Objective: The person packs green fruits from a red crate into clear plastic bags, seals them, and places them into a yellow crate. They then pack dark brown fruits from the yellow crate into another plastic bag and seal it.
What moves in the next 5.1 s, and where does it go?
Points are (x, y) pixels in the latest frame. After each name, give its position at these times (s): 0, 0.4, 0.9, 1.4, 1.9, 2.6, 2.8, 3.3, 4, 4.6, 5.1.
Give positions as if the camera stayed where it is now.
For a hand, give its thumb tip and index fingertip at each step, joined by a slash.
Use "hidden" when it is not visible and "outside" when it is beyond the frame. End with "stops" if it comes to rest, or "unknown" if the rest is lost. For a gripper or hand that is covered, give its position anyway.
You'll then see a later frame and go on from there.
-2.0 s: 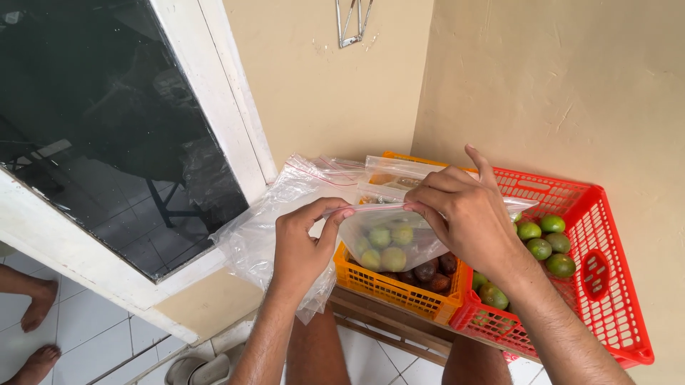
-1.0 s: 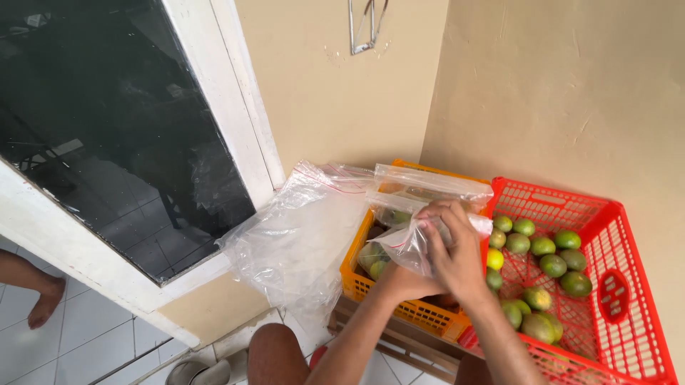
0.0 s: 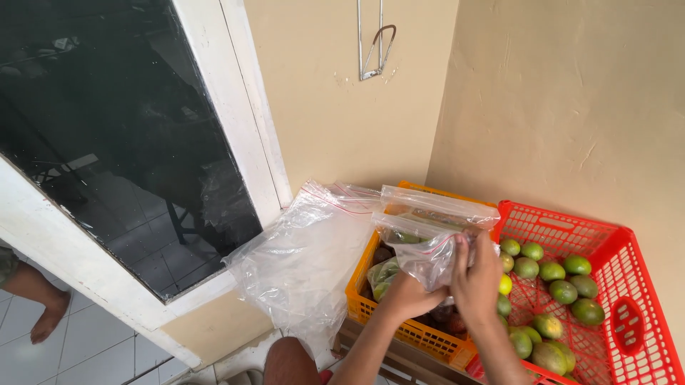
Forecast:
clear zip bag of green fruits: (412, 265) (429, 260) (427, 252) (428, 245) (446, 259) (440, 267) (439, 267) (433, 266) (425, 276) (423, 273) (426, 259)
left hand: (448, 289)/(442, 292) (392, 216)/(393, 217) (369, 203)/(369, 203) (364, 199)/(361, 192) (459, 213)/(469, 213) (443, 229)/(445, 228) (436, 230)/(433, 234) (377, 234)/(385, 231) (385, 238)/(389, 241) (369, 243)/(377, 238) (337, 231)/(326, 228)
right hand: (459, 237)/(462, 247) (479, 222)/(476, 221) (508, 205)/(507, 206) (518, 203)/(516, 201) (502, 218)/(503, 216) (473, 224)/(475, 222) (466, 238)/(475, 213) (490, 232)/(499, 209) (441, 259)/(448, 228) (436, 244)/(439, 242) (514, 224)/(519, 193)

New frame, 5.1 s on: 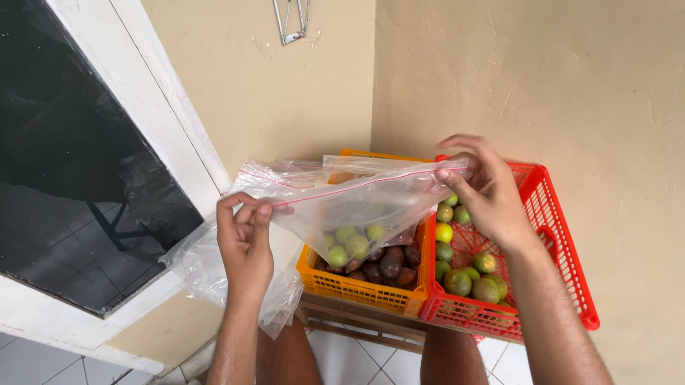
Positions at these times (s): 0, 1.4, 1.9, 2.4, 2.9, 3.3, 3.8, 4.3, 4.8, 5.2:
clear zip bag of green fruits: (359, 219) (365, 213) (369, 218) (370, 219) (371, 219) (372, 228) (372, 235) (371, 241) stops
left hand: (266, 204)/(254, 202) (299, 226)/(287, 206) (287, 210)/(288, 200) (304, 213)/(304, 215) (326, 235)/(315, 216) (307, 229)/(298, 214) (321, 242)/(322, 252) (323, 240)/(321, 251) (359, 240)/(348, 203) (358, 240)/(348, 219)
right hand: (436, 173)/(439, 142) (420, 182)/(417, 160) (438, 170)/(434, 164) (426, 180)/(422, 179) (421, 199)/(421, 177) (425, 188)/(419, 176) (411, 213)/(414, 213) (410, 212)/(402, 209) (385, 248)/(373, 235) (385, 249)/(370, 230)

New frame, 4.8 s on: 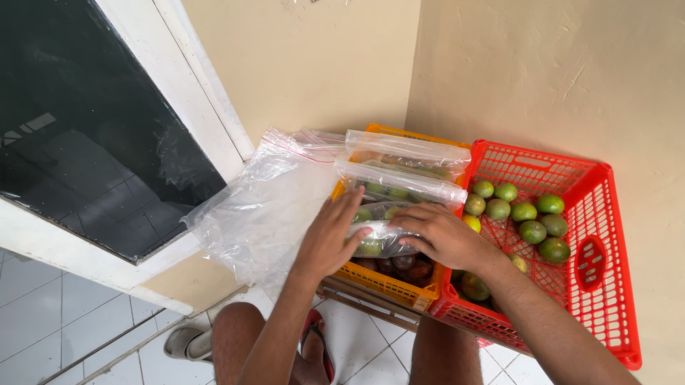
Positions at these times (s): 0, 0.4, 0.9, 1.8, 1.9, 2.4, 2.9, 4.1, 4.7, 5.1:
clear zip bag of green fruits: (380, 232) (381, 232) (379, 233) (373, 234) (372, 234) (373, 228) (396, 231) stops
handful of green citrus fruits: (532, 221) (532, 221) (532, 221) (532, 221) (532, 221) (532, 221) (532, 221) (517, 240) (503, 256) (502, 255)
left hand: (369, 228)/(363, 187) (369, 228)/(363, 203) (368, 228)/(363, 205) (363, 222)/(358, 206) (363, 222)/(359, 205) (361, 216)/(358, 206) (370, 223)/(372, 204) stops
right hand: (397, 241)/(386, 225) (396, 243)/(384, 220) (395, 241)/(383, 218) (363, 270)/(360, 203) (365, 269)/(360, 203) (365, 250)/(368, 210) (520, 166)/(527, 155) (489, 221)/(508, 208) (482, 211)/(498, 206) (470, 212)/(483, 190)

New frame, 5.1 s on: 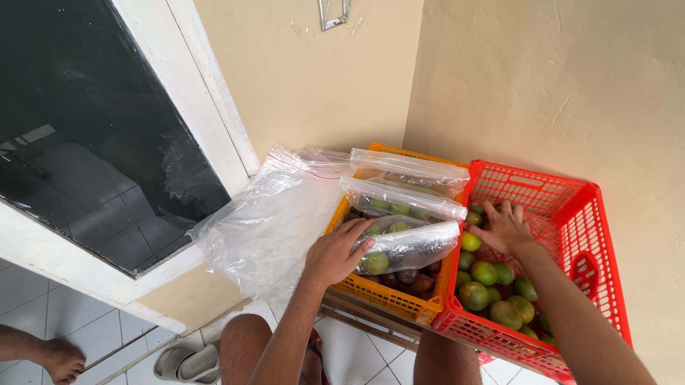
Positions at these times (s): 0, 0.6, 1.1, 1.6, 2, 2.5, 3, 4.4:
clear zip bag of green fruits: (402, 245) (402, 245) (403, 246) (402, 249) (402, 246) (402, 246) (399, 245) (381, 237)
yellow-green citrus fruit: (471, 242) (471, 242) (471, 242) (471, 242) (471, 242) (467, 243) (492, 286) hidden
handful of green citrus fruits: (501, 267) (500, 269) (501, 269) (517, 267) (522, 292) (533, 276) stops
left hand: (373, 240)/(373, 222) (372, 239)/(372, 222) (372, 238)/(373, 222) (372, 243)/(374, 222) (374, 240)/(372, 223) (374, 239)/(371, 223) (373, 242)/(371, 222) (345, 218)/(361, 209)
right hand: (468, 227)/(479, 207) (466, 228)/(476, 217) (463, 225)/(467, 213) (495, 227)/(494, 228) (492, 279)/(493, 277) (458, 240)/(464, 232) (494, 304)/(485, 260) (375, 262)/(378, 219)

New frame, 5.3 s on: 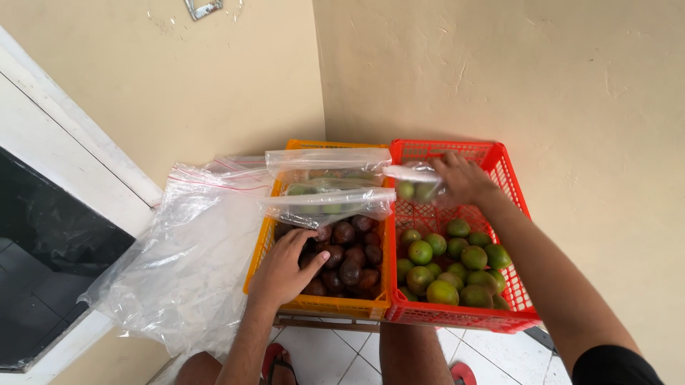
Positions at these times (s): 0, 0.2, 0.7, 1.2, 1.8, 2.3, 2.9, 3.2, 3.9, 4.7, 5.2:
clear zip bag of green fruits: (423, 184) (424, 191) (435, 191) (445, 188) (453, 187) (452, 180) (448, 187) stops
empty clear zip bag: (182, 260) (182, 260) (182, 260) (182, 260) (182, 260) (182, 260) (182, 260) (182, 260) (182, 260) (184, 262) (70, 308)
left hand: (328, 254)/(316, 236) (327, 253)/(316, 237) (325, 256)/(314, 238) (326, 259)/(315, 240) (326, 258)/(316, 239) (326, 258)/(316, 238) (326, 259)/(317, 240) (325, 259)/(314, 243) (315, 261)/(309, 247) (165, 243)/(168, 240) (35, 185)/(57, 167)
right hand: (428, 210)/(432, 166) (435, 217)/(429, 167) (462, 210)/(447, 168) (413, 182)/(422, 170) (408, 195)/(412, 178) (418, 209)/(427, 208) (414, 201)/(411, 199) (412, 201)/(412, 201) (338, 263)/(332, 239) (331, 274)/(327, 264) (351, 263)/(333, 246)

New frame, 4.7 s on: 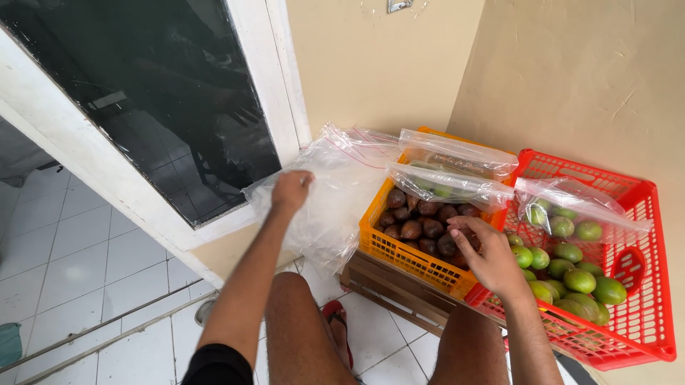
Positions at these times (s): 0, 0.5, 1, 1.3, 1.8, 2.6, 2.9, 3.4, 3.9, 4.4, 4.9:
empty clear zip bag: (321, 195) (354, 147) (463, 210) (462, 182) (469, 207) (480, 212) (469, 226) (451, 265) (465, 270) (473, 268) (424, 250)
left hand: (311, 177)/(312, 177) (343, 82)/(359, 75) (409, 184)/(431, 171) (504, 244)/(490, 220) (472, 216)/(475, 217) (473, 258)/(460, 200) (400, 269)/(400, 268) (379, 242)/(398, 250) (390, 254)/(399, 255) (398, 267)/(404, 268) (347, 253)/(355, 260)
right hand: (453, 229)/(448, 224) (476, 224)/(459, 210) (484, 223)/(481, 215) (488, 218)/(478, 219) (489, 214)/(478, 240) (533, 253)/(532, 242) (519, 288)/(525, 278) (513, 289)/(498, 284) (538, 286)/(523, 289) (545, 289)/(531, 291) (525, 287)/(519, 285)

